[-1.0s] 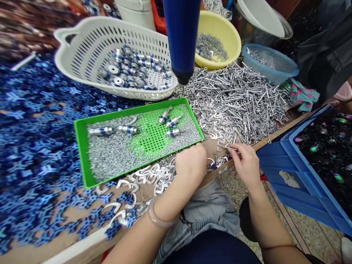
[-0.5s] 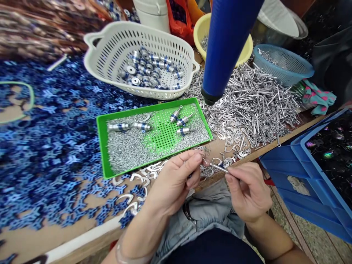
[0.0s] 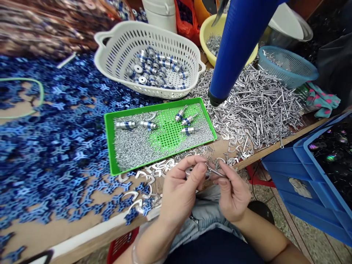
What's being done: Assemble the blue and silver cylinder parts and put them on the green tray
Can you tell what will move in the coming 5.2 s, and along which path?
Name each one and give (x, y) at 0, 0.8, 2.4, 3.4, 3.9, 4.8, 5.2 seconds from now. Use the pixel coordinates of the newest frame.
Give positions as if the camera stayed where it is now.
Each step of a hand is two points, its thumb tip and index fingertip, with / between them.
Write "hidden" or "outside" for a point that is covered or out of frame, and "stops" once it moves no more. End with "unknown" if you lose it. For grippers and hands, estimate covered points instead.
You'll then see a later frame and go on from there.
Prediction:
blue and silver cylinder: (193, 172) (198, 174) (191, 123) stops
blue and silver cylinder: (148, 125) (148, 125) hidden hidden hidden (202, 167) (201, 165)
long silver pin: (216, 172) (209, 173) hidden hidden hidden hidden hidden
long silver pin: hidden hidden hidden (229, 151) (223, 151) (214, 172) (215, 177)
left hand: (203, 165)/(204, 162) (208, 181)/(207, 151) unknown
right hand: (219, 179)/(218, 163) (217, 181)/(207, 171) (247, 117)/(244, 119) (233, 150)/(231, 149) (225, 150)/(223, 149) (228, 181)/(224, 174) (235, 193)/(230, 181)

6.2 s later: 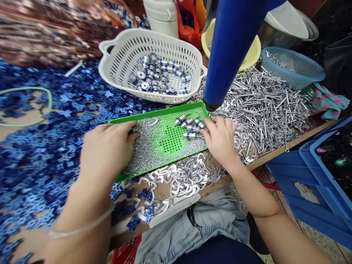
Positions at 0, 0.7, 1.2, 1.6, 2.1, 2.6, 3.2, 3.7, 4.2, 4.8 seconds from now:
blue and silver cylinder: (132, 131) (146, 178) hidden hidden hidden hidden (209, 183) hidden hidden (207, 188)
long silver pin: hidden hidden hidden (245, 149) (231, 168) (235, 167) (247, 180) (230, 189) (229, 187) (229, 185)
left hand: (140, 130)/(136, 123) (159, 162)/(169, 160) (194, 171)/(197, 169) (209, 160)/(216, 152) (220, 177)/(223, 169) (208, 166)/(207, 183) (215, 167)/(214, 185) (218, 174)/(216, 195) (215, 187)/(214, 192) (216, 196)/(213, 162)
right hand: (203, 128)/(203, 121) (239, 115)/(235, 114) (263, 115)/(271, 100) (246, 151)/(245, 146) (223, 172)/(224, 175) (225, 167)/(222, 163) (239, 184)/(241, 176) (234, 197)/(245, 196) (220, 191)/(211, 181) (215, 183)/(218, 189)

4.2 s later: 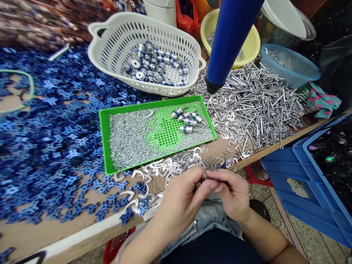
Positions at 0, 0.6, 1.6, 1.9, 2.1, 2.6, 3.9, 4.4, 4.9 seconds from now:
blue and silver cylinder: hidden (203, 181) (208, 141) (197, 119) hidden hidden hidden hidden hidden
blue three-pronged piece: hidden hidden hidden hidden hidden hidden (145, 209) (142, 231) (138, 231)
left hand: (212, 179)/(210, 184) (212, 188)/(209, 155) (190, 177)/(169, 152) (114, 189)/(114, 175) (134, 191)/(139, 183) (116, 221)/(119, 212) (136, 204)/(146, 205) (143, 218)/(145, 229) (146, 214)/(147, 229)
right hand: (216, 183)/(208, 173) (212, 176)/(213, 182) (192, 139)/(193, 141) (191, 121)/(195, 114) (207, 137)/(205, 131) (167, 171)/(168, 172) (156, 194)/(150, 195) (163, 218)/(134, 236) (142, 249)/(133, 242)

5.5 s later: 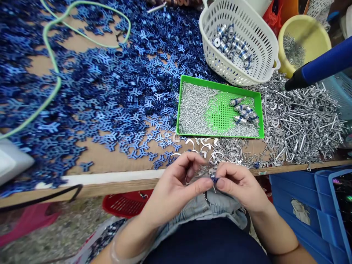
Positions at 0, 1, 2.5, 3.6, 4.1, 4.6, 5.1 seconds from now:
blue three-pronged piece: (215, 180) (205, 181) (203, 176) hidden (209, 189) (212, 190) (214, 175)
left hand: (211, 178)/(207, 166) (202, 184)/(203, 180) (197, 177)/(201, 175) (211, 196)/(211, 193) (210, 190)/(208, 189) (208, 190)/(211, 187) (213, 179)/(210, 175)
right hand: (215, 181)/(219, 188) (224, 147)/(219, 145) (217, 148)/(215, 148) (221, 226)/(217, 215) (231, 187)/(232, 179) (218, 195)/(221, 176) (215, 182)/(216, 178)

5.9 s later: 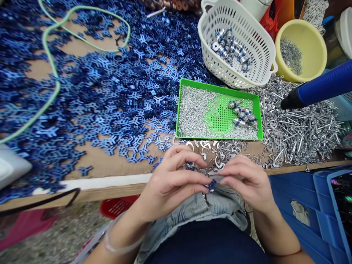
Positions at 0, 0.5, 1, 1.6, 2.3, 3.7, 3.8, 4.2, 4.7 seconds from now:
blue three-pronged piece: (212, 186) (198, 173) (220, 190) (214, 192) (199, 184) (156, 174) (156, 174) (158, 174) (154, 174)
blue three-pronged piece: hidden hidden hidden hidden hidden (170, 180) (171, 181) (186, 167) hidden
left hand: (205, 186)/(210, 184) (194, 173)/(196, 173) (214, 189)/(216, 187) (211, 193)/(212, 190) (195, 183)/(196, 181) (153, 175)/(151, 173) (153, 176)/(151, 173) (155, 175)/(154, 173) (150, 175)/(150, 172)
right hand: (222, 177)/(219, 174) (222, 149)/(222, 148) (224, 156)/(222, 155) (224, 178)/(226, 172) (228, 166)/(227, 159) (185, 171)/(178, 167) (176, 184)/(173, 179) (192, 168)/(186, 165) (201, 167)/(197, 158)

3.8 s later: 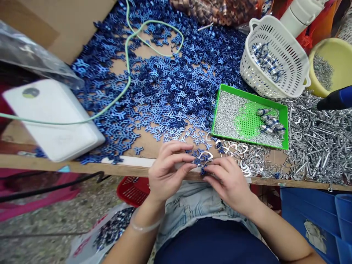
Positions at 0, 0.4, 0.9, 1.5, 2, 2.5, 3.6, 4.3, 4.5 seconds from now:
blue three-pronged piece: (197, 161) (198, 162) (195, 161) (186, 162) (185, 153) (178, 151) (181, 153) (182, 154) (181, 155)
blue three-pronged piece: (204, 171) (219, 160) hidden hidden hidden hidden hidden hidden hidden
left hand: (193, 163)/(194, 159) (195, 163)/(196, 160) (192, 161)/(193, 159) (181, 158)/(185, 157) (184, 155)/(183, 153) (176, 153)/(174, 150) (178, 155)/(176, 152) stops
right hand: (207, 175)/(204, 170) (223, 163)/(217, 159) (231, 164)/(228, 155) (252, 163)/(251, 157) (289, 163)/(287, 159) (224, 164)/(219, 159) (221, 168)/(222, 170) (196, 117)/(180, 114) (203, 119)/(192, 124)

